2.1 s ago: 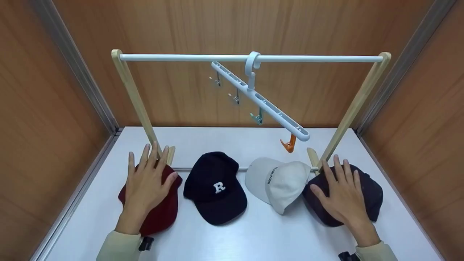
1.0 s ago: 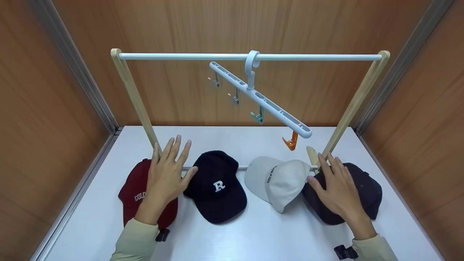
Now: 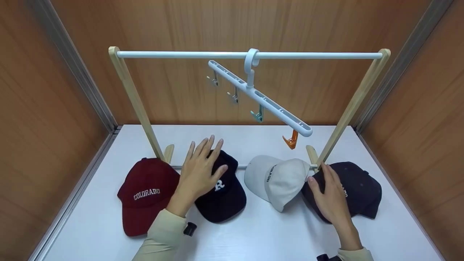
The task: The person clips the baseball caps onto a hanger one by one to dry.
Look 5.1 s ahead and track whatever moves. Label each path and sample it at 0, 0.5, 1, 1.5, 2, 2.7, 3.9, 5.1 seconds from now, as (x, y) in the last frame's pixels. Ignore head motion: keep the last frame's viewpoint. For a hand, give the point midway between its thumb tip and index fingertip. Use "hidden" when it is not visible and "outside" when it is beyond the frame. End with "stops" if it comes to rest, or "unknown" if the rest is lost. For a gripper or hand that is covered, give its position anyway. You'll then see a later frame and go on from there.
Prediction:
white Colorado baseball cap: (277, 181) (277, 181) (277, 181) (277, 181) (277, 181) (277, 181) (280, 182) (288, 184)
left hand: (221, 153) (232, 155) (242, 157) (247, 157) (249, 159) (251, 161) (255, 163) (263, 162)
right hand: (313, 170) (313, 177) (305, 182) (299, 183) (294, 184) (290, 180) (293, 179) (297, 166)

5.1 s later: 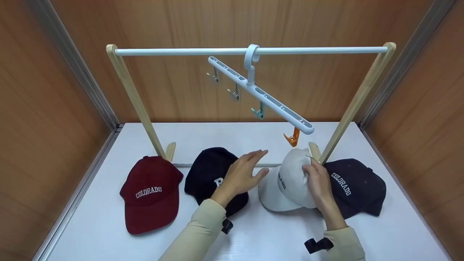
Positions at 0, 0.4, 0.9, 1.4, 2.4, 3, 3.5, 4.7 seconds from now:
white Colorado baseball cap: (290, 181) (288, 183) (283, 185) (279, 190) (278, 196) (278, 196) (275, 192) (275, 189)
left hand: (265, 160) (268, 158) (269, 156) (272, 158) (269, 170) (270, 171) (272, 168) (275, 163)
right hand: (300, 163) (293, 164) (289, 172) (283, 175) (286, 178) (286, 177) (288, 176) (284, 170)

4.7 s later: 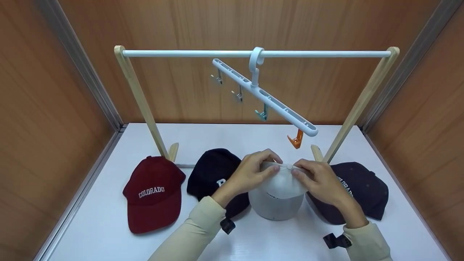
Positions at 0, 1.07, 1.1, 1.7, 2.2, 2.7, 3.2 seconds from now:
white Colorado baseball cap: (278, 191) (283, 185) (283, 185) (289, 185) (292, 183) stops
left hand: (277, 165) (282, 161) (282, 161) (287, 154) (292, 142) (297, 134) (298, 133)
right hand: (287, 172) (296, 167) (297, 166) (301, 162) (302, 160) (304, 160) (306, 158)

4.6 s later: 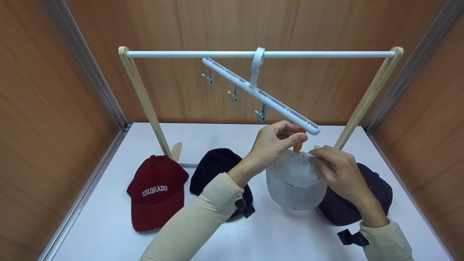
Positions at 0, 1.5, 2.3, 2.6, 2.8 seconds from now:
right hand: (309, 158) (304, 155) (300, 154) stops

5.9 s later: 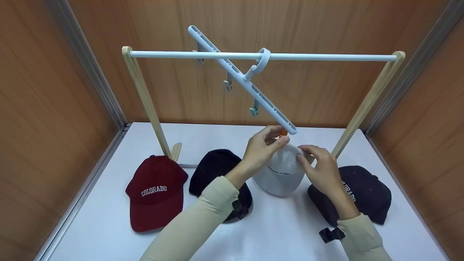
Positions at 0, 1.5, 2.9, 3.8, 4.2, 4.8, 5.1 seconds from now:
left hand: (284, 133) (267, 137) (234, 151) (213, 156) (207, 157) (202, 158) (202, 159)
right hand: (295, 152) (300, 155) (282, 170) (258, 182) (252, 182) (250, 178) (248, 176)

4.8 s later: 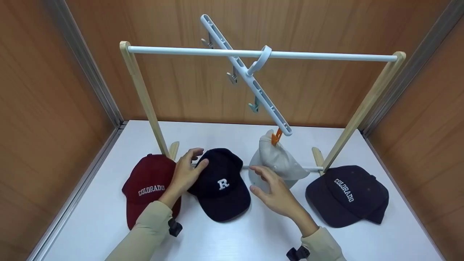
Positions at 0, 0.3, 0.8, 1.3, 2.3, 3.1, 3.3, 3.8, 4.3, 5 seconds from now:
navy baseball cap with letter R: (220, 184) (220, 184) (220, 184) (219, 185) (219, 185) (221, 186) (223, 188) (227, 192) (228, 196) (230, 194)
left hand: (202, 154) (203, 155) (204, 156) (204, 158) (207, 157) (214, 157) (219, 160) (226, 165) stops
right hand: (246, 177) (245, 175) (245, 173) (245, 171) (244, 171) (242, 168) stops

